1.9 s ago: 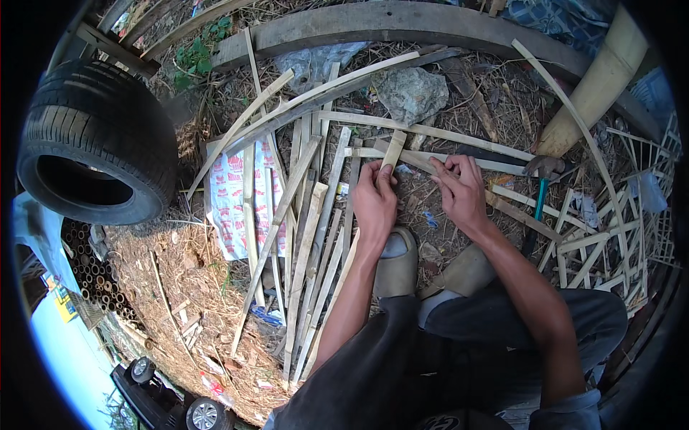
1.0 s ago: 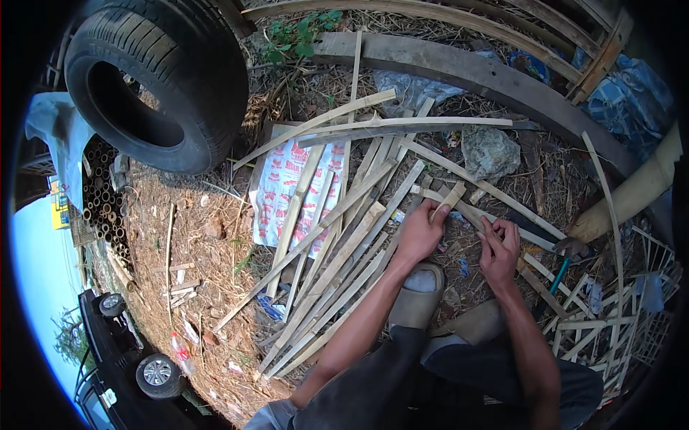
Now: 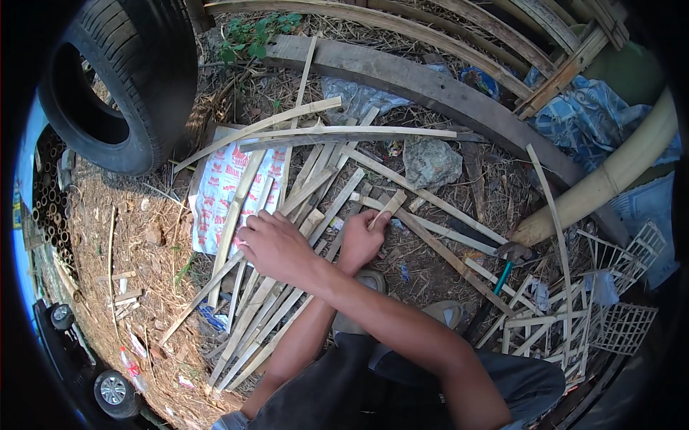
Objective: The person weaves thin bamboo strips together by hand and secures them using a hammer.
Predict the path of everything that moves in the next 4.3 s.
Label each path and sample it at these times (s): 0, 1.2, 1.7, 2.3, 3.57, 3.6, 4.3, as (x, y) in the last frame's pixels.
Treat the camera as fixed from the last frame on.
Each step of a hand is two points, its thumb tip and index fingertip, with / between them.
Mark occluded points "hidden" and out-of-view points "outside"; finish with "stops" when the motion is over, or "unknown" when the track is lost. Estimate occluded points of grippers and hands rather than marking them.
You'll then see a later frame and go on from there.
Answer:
left hand: (388, 213)/(383, 221) (400, 216)/(397, 226) (390, 214)/(386, 220) (389, 212)/(384, 218) (382, 223)/(380, 208) (382, 221)/(381, 206) (388, 225)/(372, 234)
right hand: (245, 247)/(248, 242) (231, 204)/(233, 203) (415, 219)/(416, 210) (411, 220)/(413, 217) (393, 212)/(399, 196) (392, 212)/(399, 195) (435, 232)/(436, 235)

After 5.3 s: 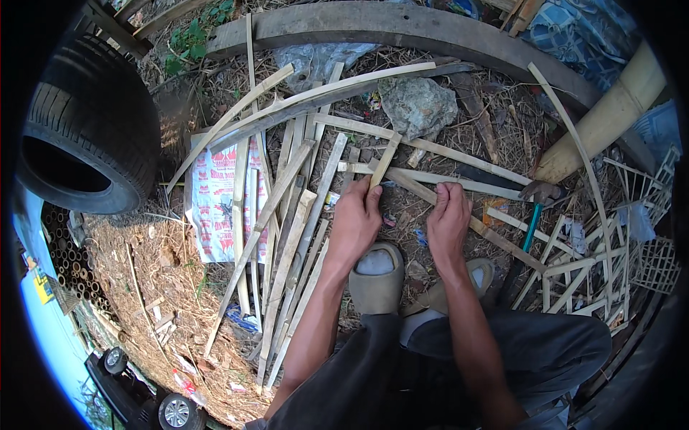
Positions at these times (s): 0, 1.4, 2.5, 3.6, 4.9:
wide yellowish bamboo strip: (380, 169) (380, 189) (372, 180) stops
brownish bamboo strip: (474, 224) (475, 213) (479, 199) (463, 195) (468, 196)
left hand: (377, 187)/(372, 178) (382, 203)/(369, 190) (376, 188)/(374, 203) (380, 185)/(379, 194) (380, 187)/(379, 191)
right hand: (441, 187)/(442, 189) (437, 185)/(437, 188) (430, 165)/(432, 166) (392, 173)/(393, 170) (394, 173)/(394, 164)

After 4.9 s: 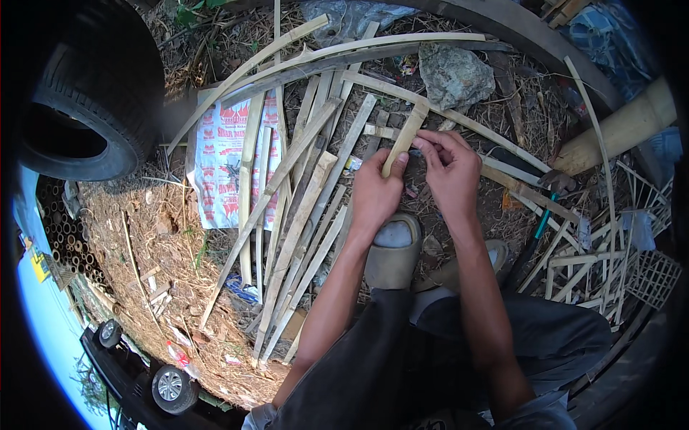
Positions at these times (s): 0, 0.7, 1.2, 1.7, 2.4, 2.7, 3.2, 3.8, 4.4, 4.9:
wide yellowish bamboo strip: (398, 148) (406, 153) (403, 156) (406, 151) (401, 147) (398, 148) (398, 147) (418, 127) (426, 129) (432, 129)
brownish bamboo strip: (495, 175) (509, 175) (508, 178) (502, 180) (501, 185) (492, 182) (490, 180) (503, 187) (524, 196) (519, 186)
left hand: (403, 156)/(399, 160) (402, 159)/(397, 169) (399, 161)/(393, 171) (398, 155)/(394, 166) (401, 152)/(399, 166) (399, 152)/(398, 165) (402, 151)/(400, 163) (411, 142)/(410, 129) (397, 143)/(399, 136) (395, 135)/(396, 129)
right hand: (421, 142)/(422, 133) (421, 148)/(432, 145) (419, 141)/(431, 140) (416, 136)/(427, 134) (424, 133)/(426, 119) (415, 133)/(428, 121) (411, 134)/(424, 127) (413, 138)/(431, 107) (411, 155)/(427, 121) (513, 250)/(537, 247)

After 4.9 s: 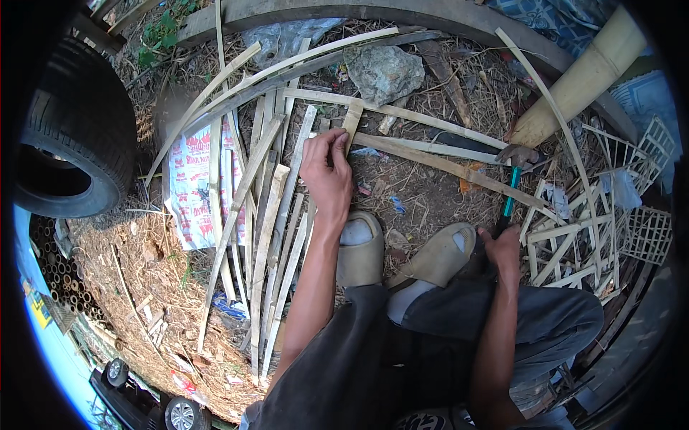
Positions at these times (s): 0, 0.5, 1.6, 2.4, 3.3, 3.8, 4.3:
claw hammer with teal and black handle: (509, 199) (523, 201) (568, 243) (464, 150) (480, 124) (439, 117) (438, 127)
wide yellowish bamboo strip: (350, 125) (347, 130) (360, 132) (354, 131) (347, 161) stops
brownish bamboo strip: (454, 169) (454, 169) (454, 169) (454, 169) (438, 166) (430, 148) (426, 151)
left hand: (340, 139)/(340, 133) (336, 136)/(335, 130) (341, 140)/(341, 135) (344, 140)/(343, 133) (334, 151)/(331, 150) (320, 153)/(318, 148) (325, 151)/(324, 141)
right hand: (487, 232)/(513, 226) (515, 226)/(524, 227) (573, 280)/(592, 268) (452, 168)/(462, 188) (463, 174)/(480, 168) (432, 160)/(452, 148) (427, 162)/(445, 154)

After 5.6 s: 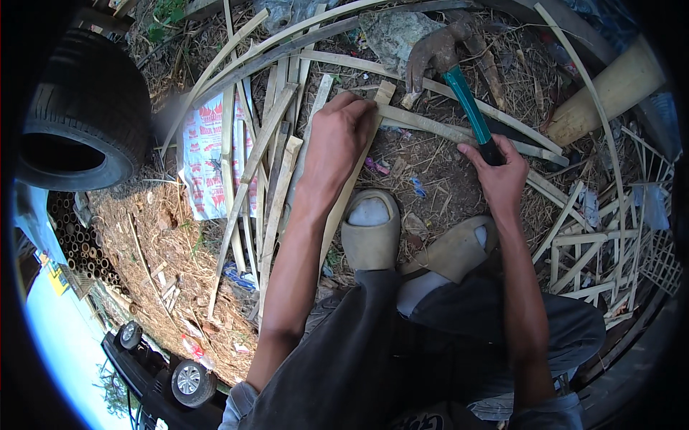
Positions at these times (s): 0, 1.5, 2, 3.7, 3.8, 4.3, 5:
claw hammer with teal and black handle: (469, 107) (440, 97) (439, 99) (437, 170) (424, 169) (431, 170) (459, 155)
brownish bamboo strip: (461, 139) (477, 145) stops
left hand: (368, 113)/(374, 105) (372, 106)/(378, 71) (376, 110)/(366, 80) (380, 108)/(356, 84) (381, 106)/(355, 84) (381, 106)/(358, 82) (394, 104)/(371, 83)
right hand: (462, 146)/(479, 142) (385, 105)/(405, 127) (381, 108)/(405, 124) (435, 210)/(425, 244) (428, 206)/(426, 238) (432, 211)/(421, 242) (463, 180)/(425, 226)

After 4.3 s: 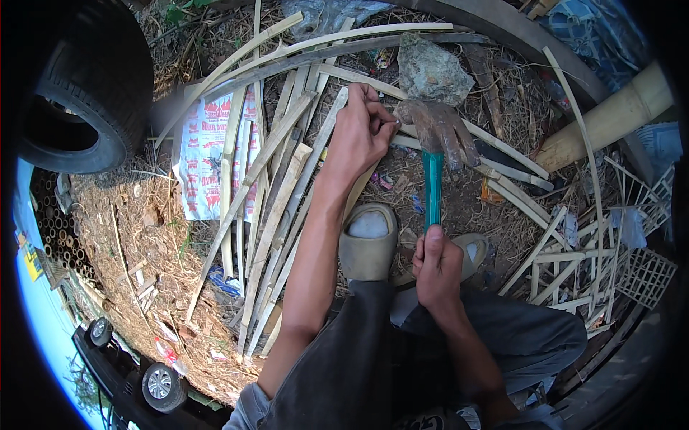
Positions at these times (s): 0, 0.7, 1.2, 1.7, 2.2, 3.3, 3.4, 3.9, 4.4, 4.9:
claw hammer with teal and black handle: (433, 188) (463, 176) (439, 179) (417, 201) (435, 203) (479, 139) (474, 140) (480, 134) (452, 150) (466, 152)
wide yellowish bamboo strip: (357, 189) (357, 189) (357, 189) (357, 189) (357, 189) (397, 157) (406, 159) (404, 152) (389, 172) (406, 156)
brownish bamboo strip: (484, 170) (484, 170) (484, 170) (484, 170) (484, 170) (484, 167) (486, 172) (488, 165) (484, 185) (485, 169)
left hand: (389, 124)/(371, 99) (400, 124)/(382, 101) (390, 131)/(370, 110) (386, 134)/(374, 104) (391, 131)/(380, 101) (389, 177)/(384, 156) (399, 176)/(395, 155) (395, 166)/(397, 126) (379, 193)/(377, 164) (396, 148)/(383, 121)
right hand: (433, 226)/(419, 254) (465, 199)/(427, 239) (437, 209)/(411, 241) (416, 234)/(403, 260) (425, 231)/(415, 255) (462, 165)/(472, 165) (462, 165)/(472, 163) (468, 164)/(474, 161) (453, 182)/(460, 176) (460, 177)/(475, 169)

